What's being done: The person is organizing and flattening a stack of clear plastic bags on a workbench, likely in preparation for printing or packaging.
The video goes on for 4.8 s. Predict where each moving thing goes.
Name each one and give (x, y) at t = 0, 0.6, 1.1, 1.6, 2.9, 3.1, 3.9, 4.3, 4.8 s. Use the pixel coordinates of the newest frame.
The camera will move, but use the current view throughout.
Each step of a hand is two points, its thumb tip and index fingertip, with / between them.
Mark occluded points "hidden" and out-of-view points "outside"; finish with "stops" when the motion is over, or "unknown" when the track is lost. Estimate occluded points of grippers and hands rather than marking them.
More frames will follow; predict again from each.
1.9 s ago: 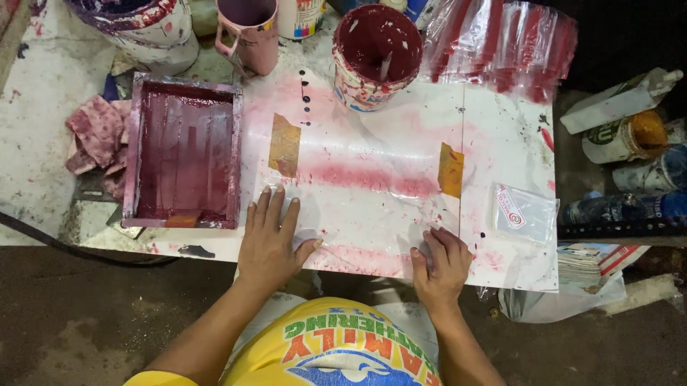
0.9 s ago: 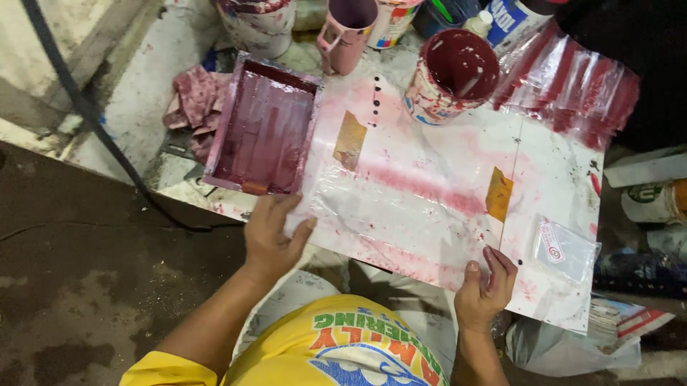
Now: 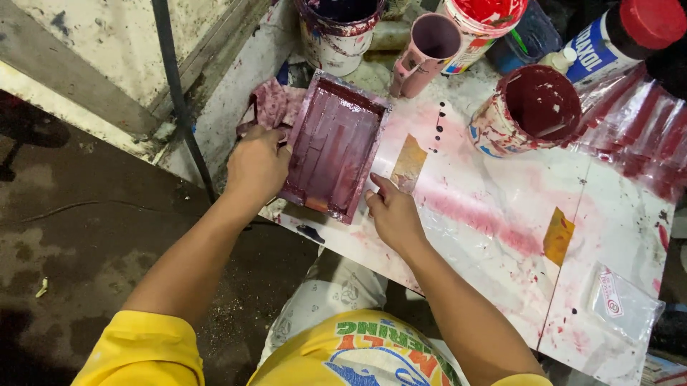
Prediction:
red ink-stained screen printing frame: (334, 147) (334, 147) (351, 148) (439, 213) (504, 261) (514, 265) (532, 273) stops
left hand: (287, 151)/(282, 140) (288, 149)/(283, 142) (304, 157)/(298, 147) (393, 215)/(386, 202) (463, 262)/(452, 249) (471, 269)/(462, 255) (484, 282)/(477, 265) stops
right hand: (369, 199)/(369, 180) (367, 196)/(366, 179) (388, 206)/(388, 183) (467, 272)/(473, 247) (520, 323)/(529, 299) (532, 325)/(539, 303) (555, 330)/(559, 309) stops

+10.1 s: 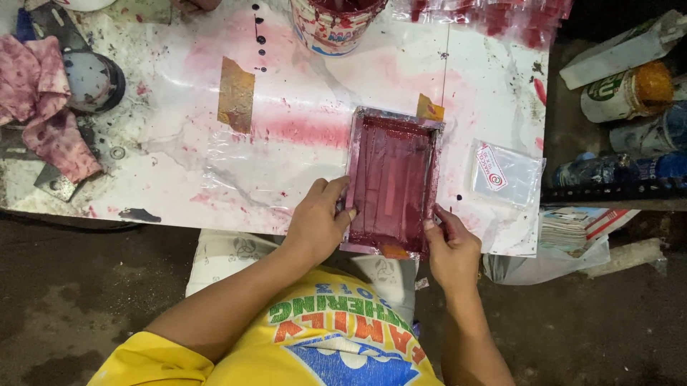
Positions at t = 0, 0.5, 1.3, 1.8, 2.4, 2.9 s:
left hand: (349, 210)/(346, 181) (350, 210)/(347, 182) (342, 241)/(347, 222) unknown
right hand: (431, 222)/(435, 209) (433, 221)/(436, 207) (447, 216)/(448, 200) (444, 213)/(445, 197) (459, 205)/(457, 193) (450, 148)/(451, 125)

